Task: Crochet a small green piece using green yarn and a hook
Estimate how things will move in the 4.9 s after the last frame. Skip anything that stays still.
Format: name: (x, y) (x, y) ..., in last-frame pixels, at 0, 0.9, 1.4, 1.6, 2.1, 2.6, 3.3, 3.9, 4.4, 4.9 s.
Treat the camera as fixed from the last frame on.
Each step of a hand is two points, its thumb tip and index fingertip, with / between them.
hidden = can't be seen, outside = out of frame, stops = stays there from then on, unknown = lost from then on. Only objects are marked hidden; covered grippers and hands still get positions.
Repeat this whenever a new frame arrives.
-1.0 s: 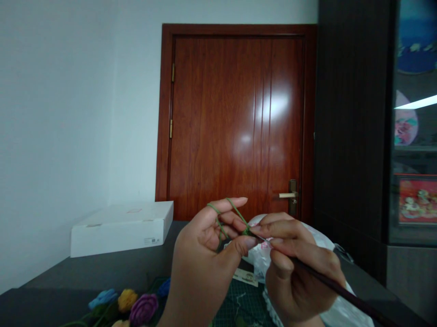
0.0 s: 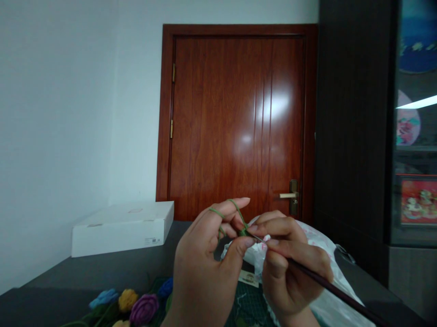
crochet hook with dark purple handle: (309, 272) (272, 205) (259, 203) (252, 204) (263, 235) (282, 287) (288, 275) (298, 213) (277, 217) (282, 216)
small green crochet piece: (243, 233) (258, 244) (265, 244) (265, 244) (260, 239) (253, 228) (253, 226) (248, 237) (249, 233) (250, 239)
left hand: (243, 234)/(246, 205) (252, 241)/(278, 227) (256, 244)/(287, 237) (257, 241)/(286, 226) (254, 240)/(279, 224) (258, 231)/(236, 182) (255, 225)/(225, 177) (253, 235)/(240, 189) (252, 232)/(241, 190) (259, 238)/(239, 184)
right hand: (271, 254)/(270, 251) (275, 212)/(267, 229) (266, 209)/(262, 229) (266, 210)/(259, 229) (263, 210)/(258, 231) (259, 237)/(260, 253) (257, 237)/(256, 243) (283, 208)/(275, 223) (266, 210)/(268, 224) (275, 216)/(266, 223)

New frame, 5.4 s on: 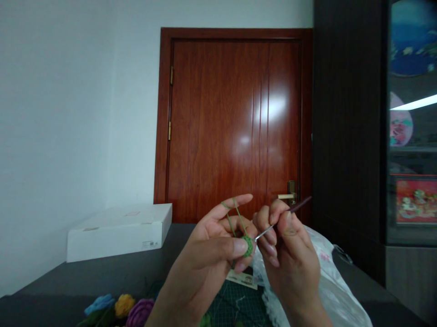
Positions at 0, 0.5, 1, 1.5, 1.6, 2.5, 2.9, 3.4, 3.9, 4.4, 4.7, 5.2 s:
crochet hook with dark purple handle: (281, 216) (281, 216) (268, 287) (308, 228) (300, 223) (302, 251) outside outside outside outside outside outside
small green crochet piece: (248, 245) (250, 239) (244, 228) (250, 242) (250, 242) (276, 300) outside outside outside outside outside outside
left hand: (251, 242)/(252, 200) (255, 237)/(241, 188) (255, 233)/(222, 182) (250, 239)/(246, 192) (252, 243)/(250, 196) (287, 306)/(261, 236) outside outside outside outside outside outside
right hand: (283, 210)/(276, 229) (276, 208)/(273, 227) (255, 235)/(251, 245) (299, 224)/(286, 231) (299, 217)/(288, 232) (278, 251)/(272, 264) outside outside outside outside outside outside

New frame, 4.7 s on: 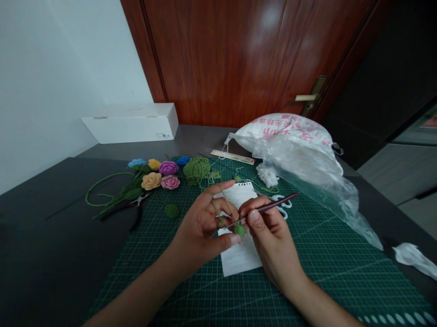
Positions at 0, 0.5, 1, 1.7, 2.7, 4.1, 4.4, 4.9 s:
crochet hook with dark purple handle: (263, 209) (267, 209) (277, 204) (271, 204) (274, 206) (277, 207) (279, 210) (285, 212)
small green crochet piece: (240, 230) (239, 233) (239, 233) (240, 235) (239, 240) (242, 241) (243, 245) (243, 247)
left hand: (247, 240)/(233, 184) (244, 243)/(234, 186) (246, 245)/(235, 188) (245, 245)/(220, 175) (247, 250)/(206, 166) (246, 247)/(216, 171) (244, 248)/(219, 170) (243, 251)/(221, 171)
right hand: (249, 210)/(245, 216) (256, 206)/(249, 219) (264, 204)/(255, 216) (261, 203)/(255, 218) (264, 204)/(259, 223) (268, 203)/(262, 220) (271, 208)/(263, 224) (275, 212)/(263, 224)

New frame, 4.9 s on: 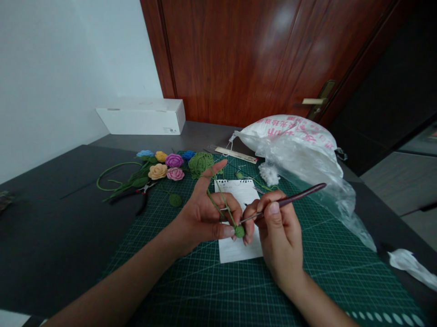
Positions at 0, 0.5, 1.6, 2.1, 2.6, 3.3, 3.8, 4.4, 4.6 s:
crochet hook with dark purple handle: (281, 203) (262, 218) (256, 228) (278, 214) (279, 204) (288, 195) (286, 192) (285, 194) (282, 195)
small green crochet piece: (240, 232) (231, 207) (234, 211) (230, 213) (231, 215) (221, 198) (222, 198) (223, 199) (224, 200)
left hand: (240, 233)/(224, 163) (231, 210)/(207, 156) (241, 221)/(237, 186) (236, 222)/(230, 174) (237, 223)/(232, 176) (221, 201)/(219, 166) (222, 200)/(220, 168) (224, 200)/(223, 170) (225, 202)/(224, 170)
right hand: (272, 203)/(260, 213) (240, 204)/(233, 199) (231, 215)/(239, 216) (267, 198)/(245, 198) (274, 197)/(264, 209) (285, 187)/(274, 195) (271, 186)/(272, 193) (266, 186)/(265, 193) (263, 188)/(262, 194)

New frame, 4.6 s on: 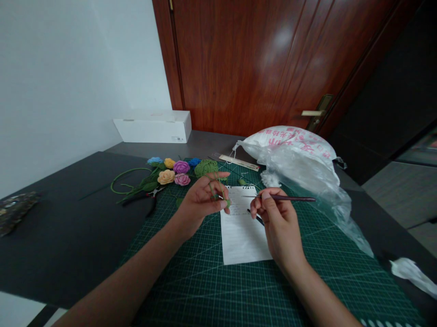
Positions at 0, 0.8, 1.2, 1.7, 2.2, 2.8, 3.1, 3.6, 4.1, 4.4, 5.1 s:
crochet hook with dark purple handle: (280, 198) (271, 204) (273, 205) (272, 204) (271, 204) (270, 202) (269, 202) (264, 203) (250, 204) (249, 203) (265, 212)
small green crochet piece: (229, 203) (233, 211) (233, 210) (233, 211) (232, 212) (232, 213) (232, 214) (236, 212) (236, 211) (236, 212) (238, 216)
left hand: (229, 204)/(228, 176) (234, 211)/(233, 179) (234, 210)/(233, 179) (235, 212)/(234, 179) (235, 211)/(234, 181) (235, 211)/(235, 182) (234, 213)/(235, 183) (238, 218)/(235, 180) (239, 216)/(230, 170) (239, 216)/(233, 174) (241, 222)/(233, 172)
right hand: (263, 192)/(263, 197) (257, 197)/(254, 209) (258, 198)/(253, 208) (257, 198)/(254, 209) (257, 197)/(253, 209) (254, 197)/(253, 210) (251, 199)/(251, 210) (253, 197)/(252, 211) (249, 199)/(248, 208) (250, 198)/(246, 206) (246, 208)/(246, 210)

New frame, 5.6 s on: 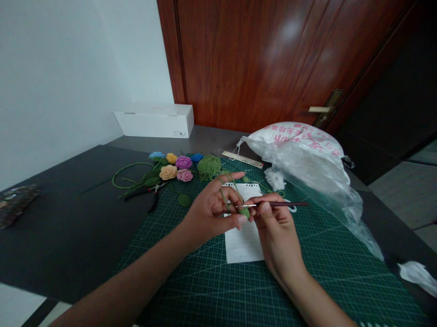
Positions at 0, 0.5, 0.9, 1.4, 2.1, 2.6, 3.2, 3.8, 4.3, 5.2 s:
crochet hook with dark purple handle: (271, 204) (269, 203) (277, 214) (278, 223) (275, 244) (284, 213) (276, 206) (265, 201) stops
small green crochet piece: (244, 213) (242, 211) (242, 212) (244, 215) (245, 214) (244, 216) (243, 215) (238, 203) (241, 206) (240, 206)
left hand: (250, 222)/(243, 175) (248, 220)/(243, 181) (246, 219)/(241, 183) (247, 227)/(241, 186) (244, 224)/(242, 182) (246, 222)/(239, 173) (247, 222)/(237, 167) (245, 212)/(239, 171) stops
right hand: (261, 201)/(258, 204) (261, 199)/(259, 206) (262, 213)/(255, 215) (253, 222)/(248, 223) (246, 231)/(244, 228) (263, 208)/(261, 210) (263, 202)/(259, 211) (243, 201)/(242, 202) (245, 198)/(243, 197) (246, 200)/(246, 201)

